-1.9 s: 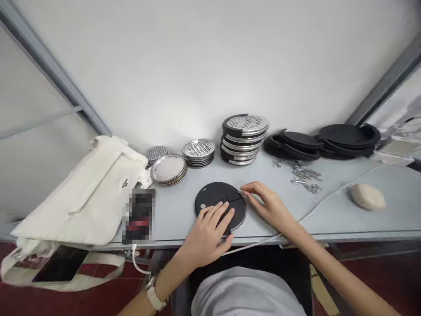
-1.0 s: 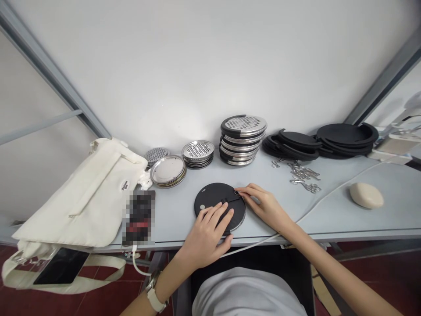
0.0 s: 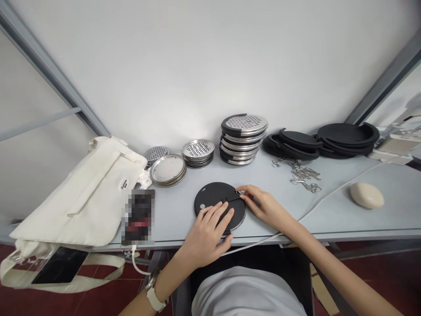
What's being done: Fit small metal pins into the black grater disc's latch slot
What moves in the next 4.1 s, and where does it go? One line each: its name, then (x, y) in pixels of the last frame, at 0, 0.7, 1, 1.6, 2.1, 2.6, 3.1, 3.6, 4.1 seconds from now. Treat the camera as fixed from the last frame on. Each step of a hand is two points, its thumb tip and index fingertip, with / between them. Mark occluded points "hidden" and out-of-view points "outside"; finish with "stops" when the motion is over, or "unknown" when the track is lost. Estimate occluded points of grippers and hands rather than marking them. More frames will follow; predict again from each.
right hand: (243, 196)/(236, 192) (243, 196)/(236, 192) (243, 196)/(237, 192) (243, 197)/(237, 193) (243, 199)/(238, 193) (242, 198)/(236, 193) (243, 196)/(239, 192) (244, 195)/(242, 198) (244, 194)/(238, 193)

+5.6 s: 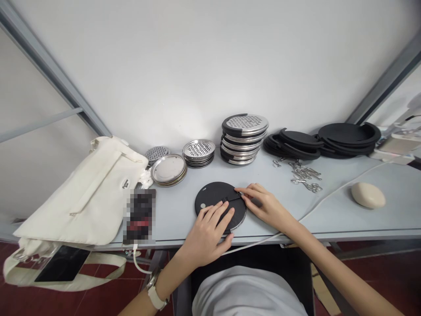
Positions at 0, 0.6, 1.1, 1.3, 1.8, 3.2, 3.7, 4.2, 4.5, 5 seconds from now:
right hand: (244, 197)/(233, 191) (243, 195)/(233, 192) (244, 196)/(236, 193) (244, 196)/(236, 192) (245, 194)/(241, 194) (244, 192)/(239, 193) (244, 195)/(236, 191) stops

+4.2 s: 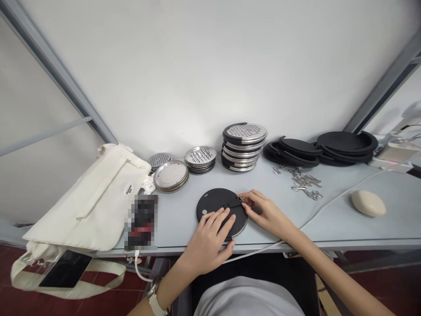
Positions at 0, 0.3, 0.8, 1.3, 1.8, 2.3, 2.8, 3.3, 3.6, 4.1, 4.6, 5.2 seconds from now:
right hand: (244, 204)/(237, 198) (245, 202)/(237, 198) (245, 202)/(237, 197) (245, 203)/(236, 199) (246, 201)/(240, 202) (247, 201)/(244, 203) (246, 201)/(242, 197) (244, 201)/(238, 199) stops

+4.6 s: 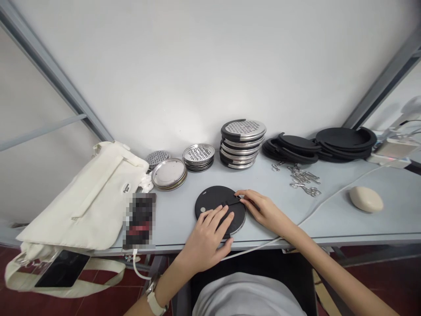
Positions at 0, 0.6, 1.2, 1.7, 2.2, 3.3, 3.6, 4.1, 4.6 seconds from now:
right hand: (243, 199)/(234, 195) (244, 198)/(237, 196) (245, 197)/(244, 201) (244, 198)/(241, 198) (245, 196)/(242, 197) (243, 197)/(237, 197) stops

